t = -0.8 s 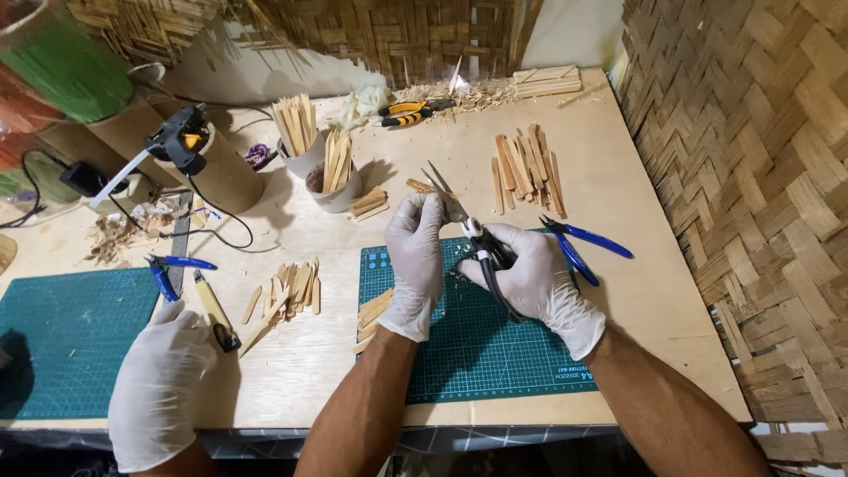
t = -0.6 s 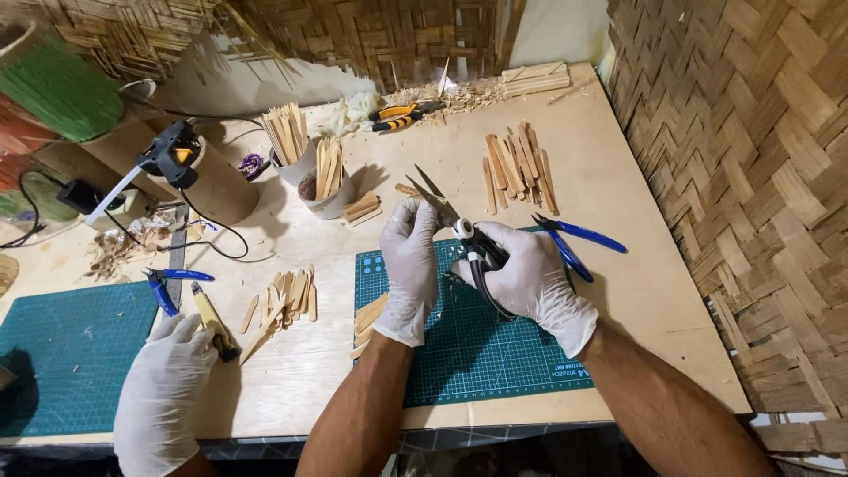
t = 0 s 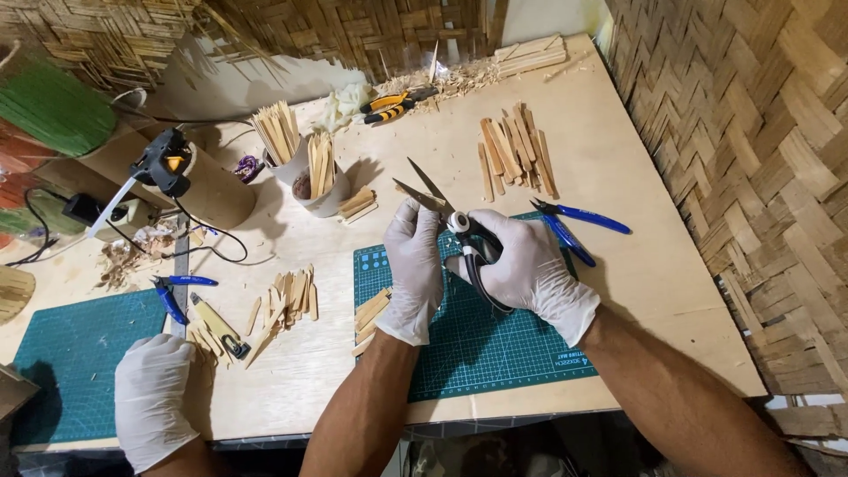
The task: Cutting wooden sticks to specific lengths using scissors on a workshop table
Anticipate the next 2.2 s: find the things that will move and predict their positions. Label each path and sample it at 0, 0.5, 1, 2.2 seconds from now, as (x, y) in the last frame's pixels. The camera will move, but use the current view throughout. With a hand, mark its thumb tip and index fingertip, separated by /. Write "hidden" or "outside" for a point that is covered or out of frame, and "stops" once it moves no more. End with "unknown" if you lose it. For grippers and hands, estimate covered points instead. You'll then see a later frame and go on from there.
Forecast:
black and white scissors: (458, 223) (455, 223) (470, 208) (499, 185)
flat wooden stick: (419, 197) (417, 197) (399, 188) (456, 206)
left hand: (436, 195)/(442, 201) (433, 195)/(439, 203) (413, 190)/(417, 203) (465, 200)/(473, 188)
right hand: (462, 255)/(454, 220) (460, 253)/(455, 220) (455, 242)/(464, 214) (466, 228)/(470, 195)

